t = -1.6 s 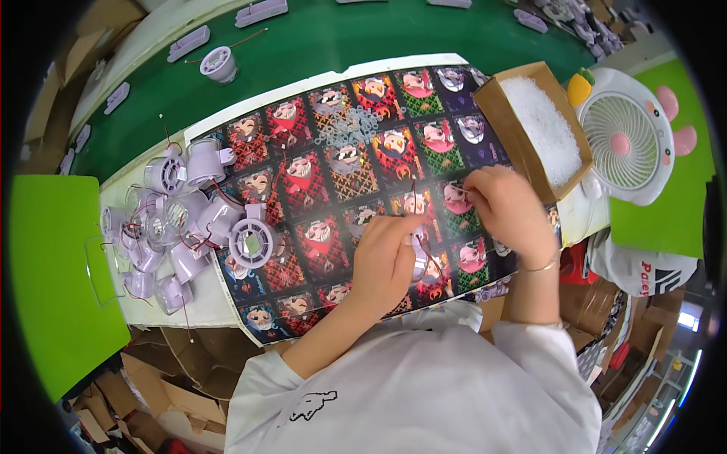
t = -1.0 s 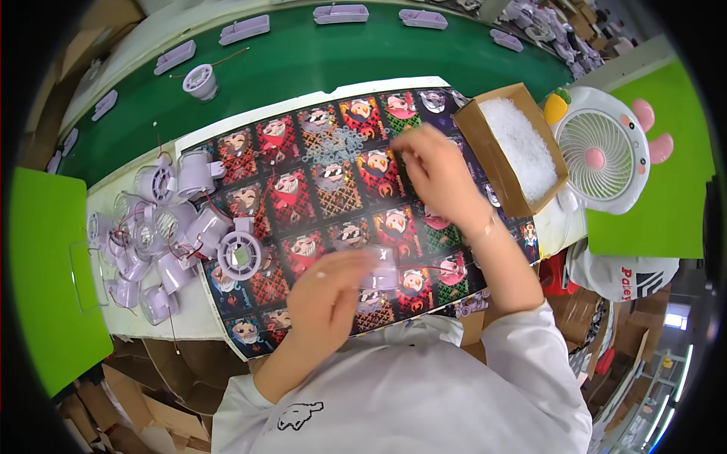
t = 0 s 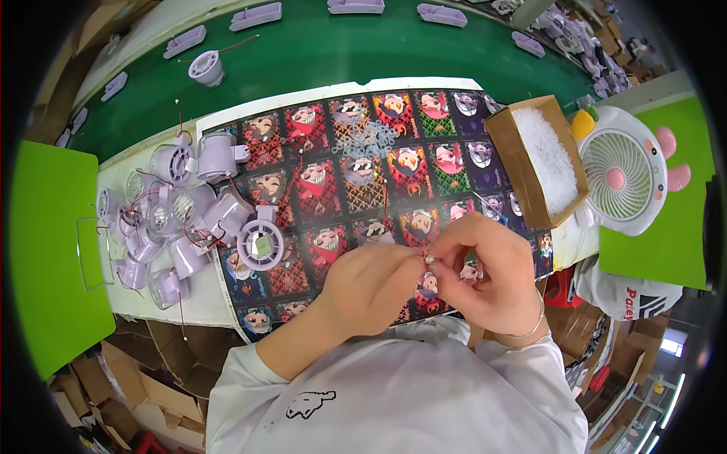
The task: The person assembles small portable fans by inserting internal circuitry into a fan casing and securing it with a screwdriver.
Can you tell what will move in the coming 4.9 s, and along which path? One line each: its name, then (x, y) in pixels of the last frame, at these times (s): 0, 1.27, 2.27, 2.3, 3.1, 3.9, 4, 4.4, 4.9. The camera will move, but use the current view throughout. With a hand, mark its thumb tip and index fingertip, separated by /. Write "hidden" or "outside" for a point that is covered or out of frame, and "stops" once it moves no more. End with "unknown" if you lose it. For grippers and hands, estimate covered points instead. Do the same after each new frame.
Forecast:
lilac fan casing with wires: hidden (394, 259) (397, 260) (397, 260) (394, 260) (413, 48) stops
lilac fan casing with wires: hidden (569, 94) (569, 94) (569, 94) (569, 94) (569, 94) (569, 94) (558, 82) (380, 261)
left hand: (411, 279)/(414, 256) (387, 247)/(406, 220) (388, 242)/(402, 214) (387, 241)/(402, 213) (381, 238)/(398, 225) (336, 238)/(335, 232) (337, 236)/(335, 231) (343, 239)/(340, 235) (320, 237)/(352, 213)
right hand: (440, 269)/(435, 254) (411, 247)/(401, 236) (413, 254)/(410, 238) (415, 251)/(411, 235) (465, 188)/(464, 185) (444, 27)/(455, 23) (501, 39)/(514, 39) (535, 81)/(544, 73) (384, 282)/(393, 231)

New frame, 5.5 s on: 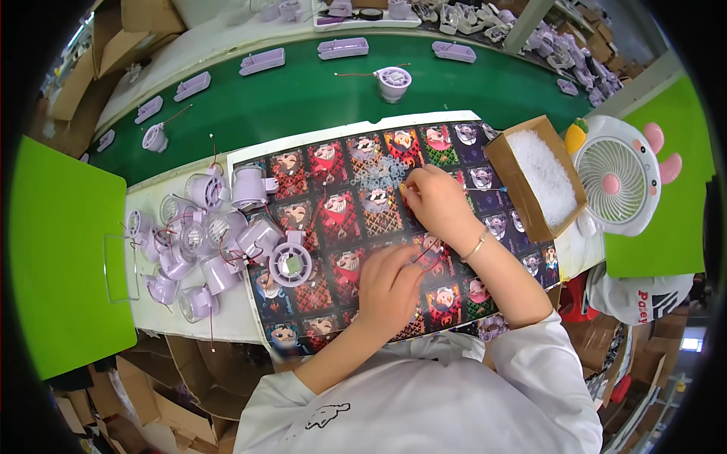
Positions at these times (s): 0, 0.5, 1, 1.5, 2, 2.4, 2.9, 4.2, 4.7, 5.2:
lilac fan casing with wires: (416, 257) (409, 256) (401, 255) (392, 254) (418, 266) (420, 269) (421, 265) (423, 266) (425, 268) (419, 265)
left hand: (417, 279)/(417, 268) (425, 282)/(426, 269) (438, 287)/(444, 269) (442, 282)/(447, 264) (420, 263)/(424, 240) (414, 260)/(426, 236) (410, 258)/(423, 232) (414, 256)/(420, 233) (413, 254)/(425, 235) (409, 254)/(419, 229)
right hand: (409, 191)/(412, 188) (446, 234)/(451, 228) (454, 284)/(455, 271) (451, 280)/(456, 272) (459, 237)/(446, 240) (447, 248)/(434, 234) (443, 261)/(444, 256) (438, 256)/(438, 250) (476, 228)/(476, 225) (440, 234)/(434, 228)

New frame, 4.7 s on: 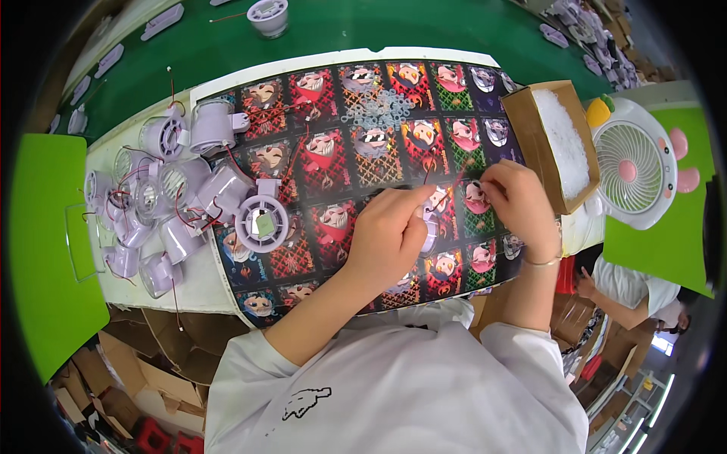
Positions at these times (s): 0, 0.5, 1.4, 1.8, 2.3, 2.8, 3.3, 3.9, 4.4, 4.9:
lilac fan casing with wires: (427, 230) (419, 224) (402, 249) (402, 229) (401, 204) (406, 234) (405, 230) (407, 235) stops
small blue-handled screwdriver: (502, 148) (502, 148) (502, 148) (502, 148) (502, 148) (502, 148) (413, 112) (449, 253) (443, 253) (440, 253)
left hand: (411, 211)/(426, 189) (406, 210)/(420, 182) (402, 241)/(422, 225) (426, 246)/(442, 224) (425, 249)/(438, 226) (397, 221)/(408, 194) (388, 216)/(405, 185) (393, 213)/(407, 185) stops
right hand: (484, 186)/(484, 183) (446, 190)/(439, 181) (414, 109)/(420, 105) (454, 247)/(463, 230) (458, 252)/(463, 234) (462, 185)/(446, 194) (431, 145)/(432, 140) (424, 238)/(430, 236) (415, 235)/(429, 234) (412, 230)/(428, 235)

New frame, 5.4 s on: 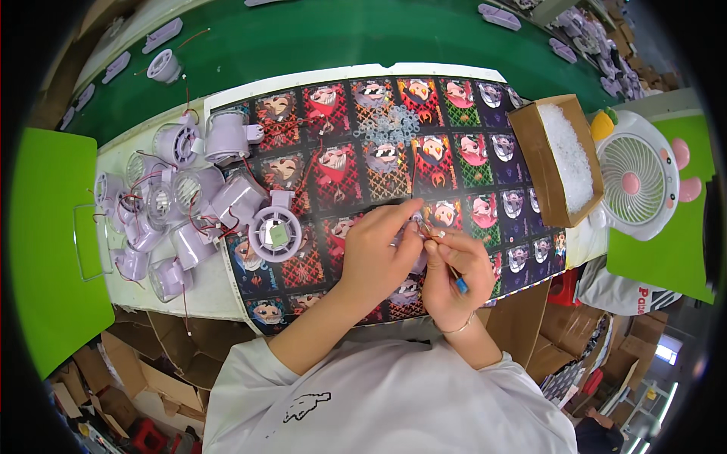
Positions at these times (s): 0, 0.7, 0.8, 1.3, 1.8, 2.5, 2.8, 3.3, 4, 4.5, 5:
lilac fan casing with wires: (416, 250) (401, 245) (403, 251) (423, 260) (478, 187) (435, 13) stops
lilac fan casing with wires: (275, 233) (275, 233) (275, 233) (275, 233) (262, 233) (385, 276) hidden hidden hidden hidden (413, 229)
small blue-handled screwdriver: (450, 269) (459, 192) (468, 201) hidden hidden (522, 151) stops
left hand: (412, 227)/(417, 203) (423, 231)/(427, 211) (423, 231)/(428, 210) (404, 224)/(421, 204) (331, 208)/(321, 178) (372, 256)/(383, 245) (399, 254)/(407, 241) (367, 236)/(370, 223) (401, 251)/(419, 240) (419, 247)/(426, 231) (406, 235)/(406, 212)
right hand: (425, 243)/(441, 249) (442, 217)/(451, 210) (445, 219)/(451, 216) (503, 165)/(497, 143) (438, 206)/(458, 152) (406, 141)/(401, 127) (375, 164)/(364, 114) (386, 162)/(380, 105) (417, 153)/(417, 147) (443, 250)/(450, 229) (479, 191)/(471, 180)

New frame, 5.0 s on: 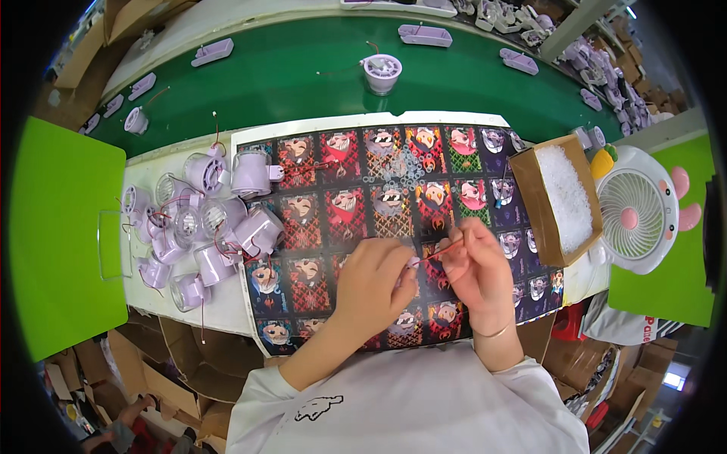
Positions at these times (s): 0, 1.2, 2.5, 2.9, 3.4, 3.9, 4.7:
lilac fan casing with wires: (410, 268) (406, 275) (406, 279) (389, 285) (385, 279) (393, 271) (408, 280)
left hand: (406, 272)/(406, 252) (394, 267)/(409, 241) (397, 263)/(406, 243) (373, 271)/(378, 235) (401, 296)/(410, 286) (416, 292)/(420, 277) (406, 271)/(414, 242)
right hand: (471, 236)/(464, 225) (477, 238)/(477, 236) (430, 272)/(421, 260) (483, 226)/(483, 215) (449, 241)/(447, 238) (426, 291)/(433, 283) (421, 270)/(414, 255)

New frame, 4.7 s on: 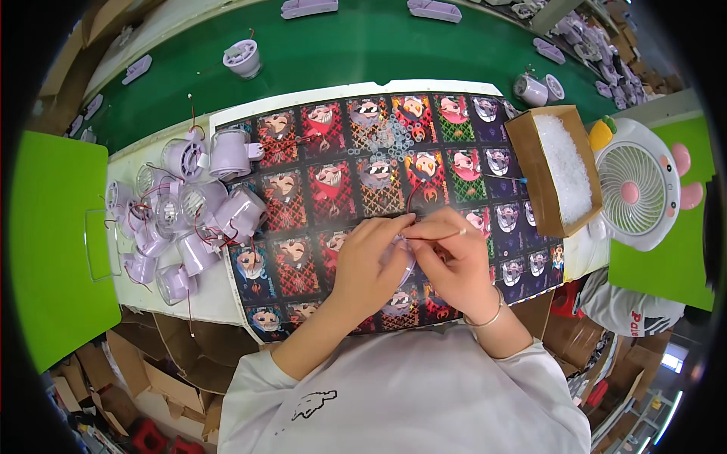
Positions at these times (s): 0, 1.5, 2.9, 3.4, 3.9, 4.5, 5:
lilac fan casing with wires: (402, 258) (409, 259) (405, 258) (381, 20) stops
lilac fan casing with wires: (529, 90) (529, 90) (529, 90) (479, 69) (377, 246) hidden hidden
left hand: (400, 247)/(408, 217) (396, 239)/(407, 213) (393, 244)/(399, 216) (316, 265)/(321, 239) (361, 255)/(365, 238) (408, 267)/(418, 253) (420, 265)/(433, 244)
right hand: (416, 247)/(408, 230) (424, 245)/(415, 221) (405, 269)/(409, 231) (439, 56)/(454, 36) (398, 267)/(370, 212) (425, 194)/(427, 189) (448, 273)/(449, 257)

